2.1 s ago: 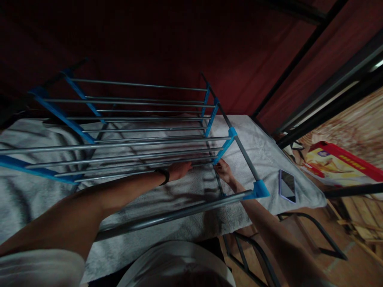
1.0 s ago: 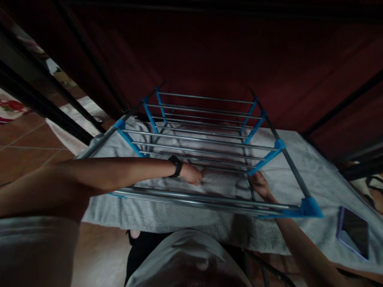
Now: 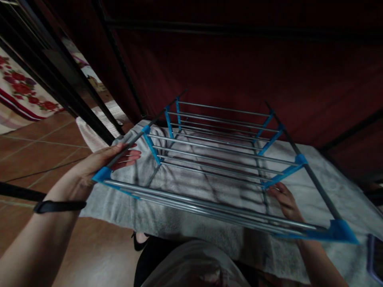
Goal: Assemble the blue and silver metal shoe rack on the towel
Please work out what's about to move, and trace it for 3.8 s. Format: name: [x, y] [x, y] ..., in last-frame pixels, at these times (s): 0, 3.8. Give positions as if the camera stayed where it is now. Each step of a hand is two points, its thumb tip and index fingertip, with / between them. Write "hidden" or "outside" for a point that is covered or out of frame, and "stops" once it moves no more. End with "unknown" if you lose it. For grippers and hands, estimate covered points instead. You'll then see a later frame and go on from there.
blue and silver metal shoe rack: [212, 158] [222, 156]
left hand: [127, 146]/[133, 148] [324, 230]/[323, 218]

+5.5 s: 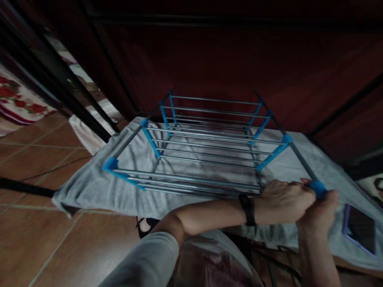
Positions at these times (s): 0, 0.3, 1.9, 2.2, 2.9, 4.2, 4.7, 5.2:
blue and silver metal shoe rack: [209, 147] [208, 147] [208, 147] [207, 148] [208, 146] [213, 145] [206, 147] [196, 150]
left hand: [304, 201]/[306, 198] [306, 206]/[306, 205] [309, 204]/[309, 204] [308, 201]/[304, 203] [304, 196]/[303, 191] [294, 195]/[297, 188] [280, 204]/[284, 197] [102, 175]/[106, 167]
right hand: [329, 190]/[302, 184] [331, 192]/[303, 186] [333, 193]/[306, 186] [330, 192]/[305, 186] [335, 191]/[306, 185] [331, 190]/[307, 183] [325, 195]/[305, 184] [234, 201]/[230, 184]

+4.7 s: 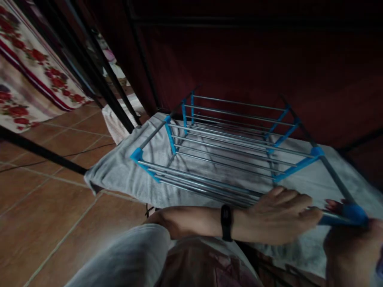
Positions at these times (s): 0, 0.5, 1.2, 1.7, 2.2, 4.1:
blue and silver metal shoe rack: [224, 148] [220, 150] [220, 150] [218, 149] [217, 149] [214, 148]
left hand: [308, 221]/[312, 214] [134, 162]/[137, 155] [136, 147]/[147, 151] [134, 147]/[144, 152] [134, 148]/[148, 152] [133, 148]/[148, 153]
right hand: [365, 221]/[338, 204] [253, 207]/[251, 189] [205, 183]/[191, 174] [200, 183]/[192, 174] stops

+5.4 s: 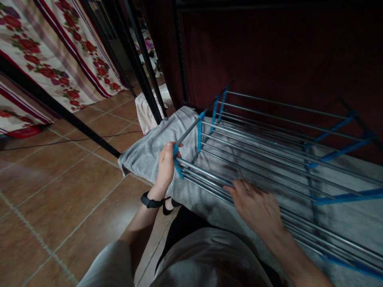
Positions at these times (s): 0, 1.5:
left hand: [170, 142]/[182, 149] [163, 154]/[180, 162]
right hand: [229, 186]/[237, 193] [249, 198]/[252, 196]

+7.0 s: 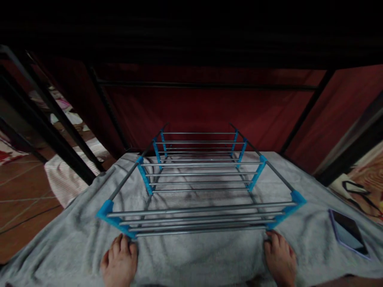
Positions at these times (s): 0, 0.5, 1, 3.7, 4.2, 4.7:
blue and silver metal shoe rack: [200, 175] [200, 175] [200, 175] [204, 183] stops
right hand: [269, 243]/[268, 235] [268, 242]/[265, 233] [298, 209]/[291, 206] unknown

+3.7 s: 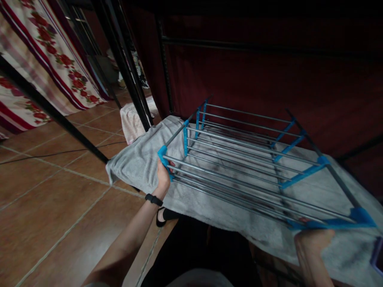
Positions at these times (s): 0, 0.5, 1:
left hand: [159, 157]/[172, 164] [173, 182]/[172, 178] [177, 181]/[172, 182]

